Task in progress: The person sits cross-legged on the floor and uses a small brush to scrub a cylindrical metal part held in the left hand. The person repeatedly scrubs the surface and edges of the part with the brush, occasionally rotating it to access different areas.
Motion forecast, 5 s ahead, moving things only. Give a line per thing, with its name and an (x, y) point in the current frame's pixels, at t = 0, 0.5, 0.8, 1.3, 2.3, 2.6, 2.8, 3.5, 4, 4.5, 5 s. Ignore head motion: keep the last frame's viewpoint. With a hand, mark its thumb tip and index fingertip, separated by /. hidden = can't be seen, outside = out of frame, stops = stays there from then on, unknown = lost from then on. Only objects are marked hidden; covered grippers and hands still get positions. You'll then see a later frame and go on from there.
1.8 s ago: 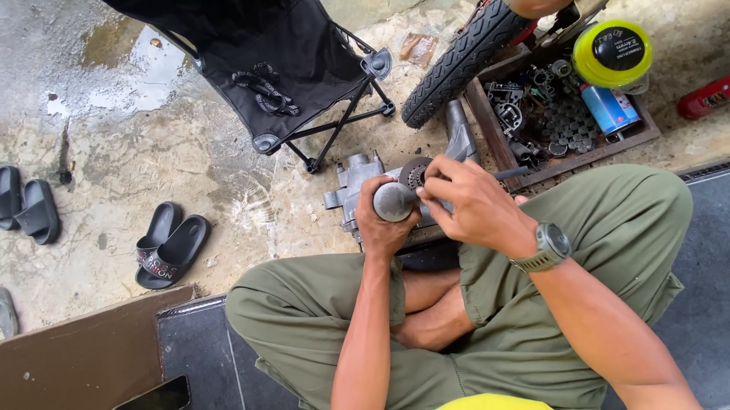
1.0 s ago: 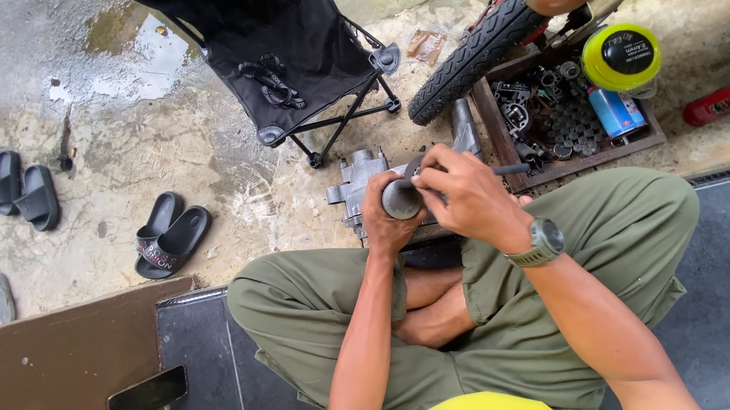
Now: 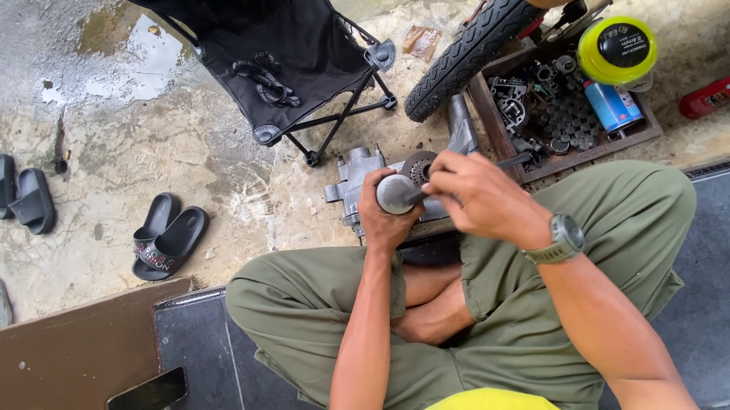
small dark brush: (422, 194) (422, 196) (426, 193) (416, 199) (421, 194) (405, 205) (427, 189) (421, 189) (428, 184) (412, 187) (403, 192)
right hand: (435, 193)/(436, 200) (436, 196)/(436, 208) (441, 188)/(438, 199) (426, 200)/(426, 207) (432, 193)/(432, 202) (413, 200)/(418, 207) (443, 190)/(443, 196) (433, 191)/(437, 196) (442, 185)/(444, 190) (422, 188)/(422, 198) (415, 187)/(418, 200)

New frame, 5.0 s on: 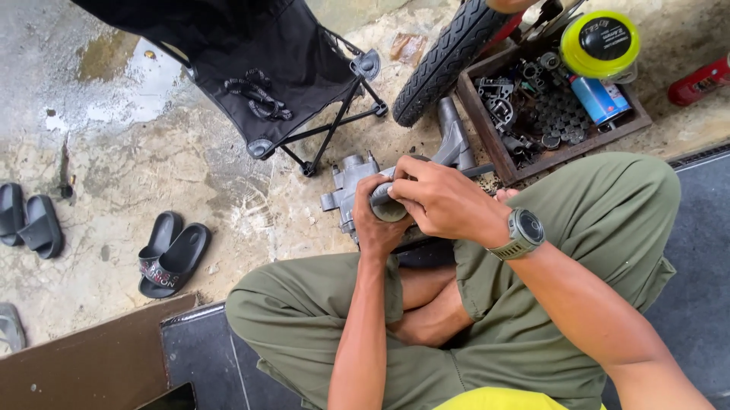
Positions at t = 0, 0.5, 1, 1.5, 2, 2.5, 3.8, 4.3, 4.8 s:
small dark brush: (389, 197) (407, 188) (419, 174) (412, 183) (413, 185) (435, 162) (401, 204) (420, 182) (406, 185)
right hand: (400, 192)/(404, 204) (417, 184)/(413, 195) (433, 173)/(425, 178) (426, 175)/(419, 181) (422, 182)/(427, 188) (444, 167)/(444, 163) (404, 207)/(405, 206) (421, 183)/(431, 177) (399, 206)/(421, 199)

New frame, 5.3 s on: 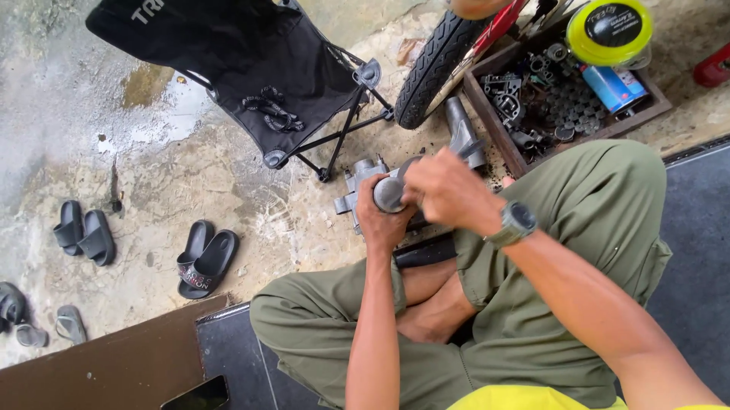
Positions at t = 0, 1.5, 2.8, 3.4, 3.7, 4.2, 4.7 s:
small dark brush: (404, 191) (411, 177) (392, 207) (404, 180) (410, 169) (391, 204) (397, 186)
right hand: (405, 187)/(420, 198) (416, 170)/(430, 172) (402, 203)/(402, 209) (417, 177)/(417, 182) (416, 166)/(421, 170) (388, 203)/(401, 207) (399, 183)/(408, 191)

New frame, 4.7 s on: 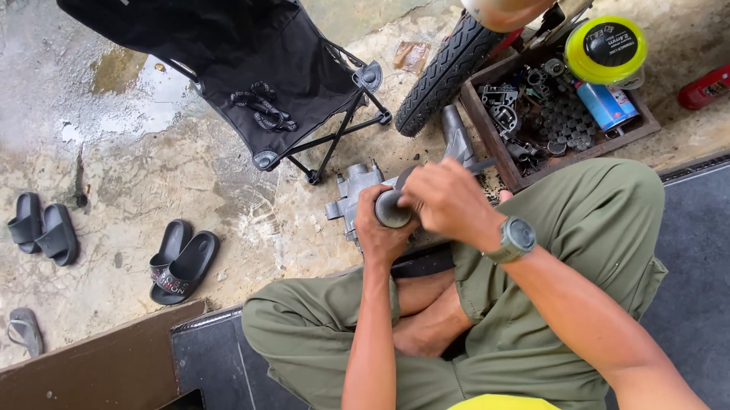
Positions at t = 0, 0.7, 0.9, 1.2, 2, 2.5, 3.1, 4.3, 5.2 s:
small dark brush: (401, 198) (399, 203) (416, 187) (410, 190) (417, 179) (417, 184) (424, 182) (408, 210) (413, 196)
right hand: (404, 194)/(413, 203) (394, 202)/(415, 210) (415, 188)/(435, 193) (407, 191)/(427, 194) (422, 181)/(420, 177) (400, 212)/(405, 177) (411, 190)/(408, 175) (403, 212)/(408, 214) (419, 192)/(433, 200)

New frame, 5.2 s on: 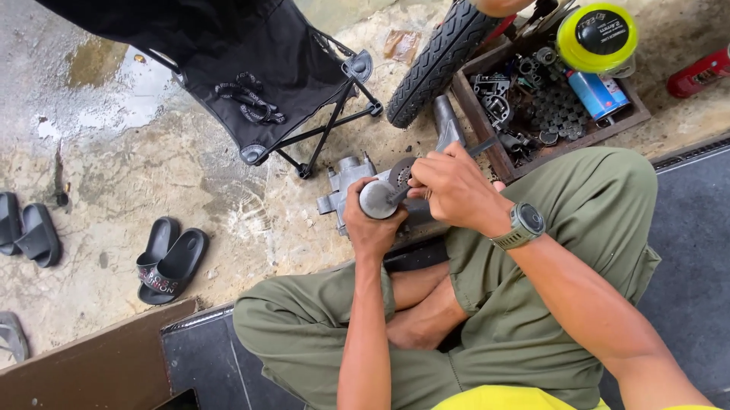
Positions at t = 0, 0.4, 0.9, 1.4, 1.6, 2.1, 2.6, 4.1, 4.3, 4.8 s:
cylindrical silver metal part: (378, 199) (374, 199) (376, 199) (375, 197) (376, 197) (373, 196) (374, 248) (379, 214) stops
small dark brush: (407, 187) (395, 207) (395, 206) (395, 200) (405, 183) (410, 181) (442, 255) (426, 187) stops
left hand: (401, 204)/(372, 179) (402, 204)/(371, 178) (407, 206)/(372, 180) (401, 202)/(369, 178) (400, 203)/(370, 178) (397, 197)/(366, 177) (422, 249)/(375, 208) (411, 220)/(388, 189) stops
right hand: (413, 183)/(428, 190) (402, 199)/(408, 209) (393, 206)/(410, 207) (407, 192)/(407, 204) (411, 183)/(419, 190) (401, 187)/(420, 187) (456, 260)/(454, 232) (421, 199)/(423, 183) (419, 200)/(421, 183) (416, 204)/(420, 187)

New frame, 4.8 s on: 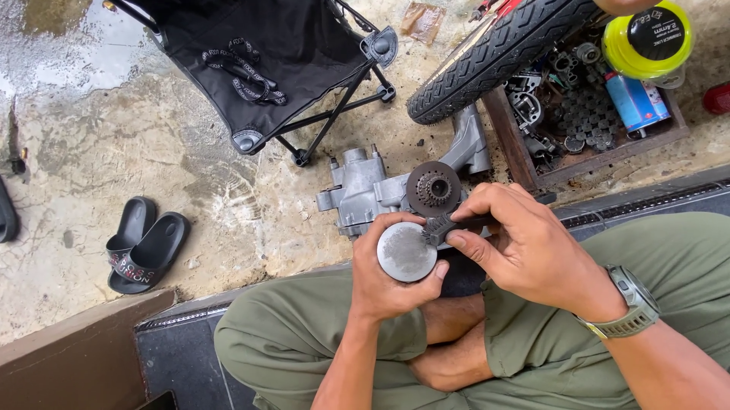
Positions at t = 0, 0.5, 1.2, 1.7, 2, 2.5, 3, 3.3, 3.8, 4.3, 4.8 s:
small dark brush: (463, 223) (459, 223) (445, 242) (439, 253) (439, 250) (435, 255) (434, 260) (440, 250) (437, 253) (428, 269) (430, 267)
left hand: (444, 264)/(420, 224) (441, 266)/(419, 225) (439, 264)/(416, 220) (442, 260)/(408, 222) (436, 262)/(408, 223) (445, 263)/(410, 223) (443, 266)/(403, 224) stops
right hand: (455, 241)/(458, 218) (450, 239)/(458, 220) (439, 253)/(464, 248) (435, 247)/(470, 257) (436, 244)/(469, 257) (437, 247)/(468, 260) (430, 254)/(467, 266) (430, 245)/(469, 257) (435, 242)/(467, 258) (430, 251)/(458, 266) (438, 250)/(459, 269)

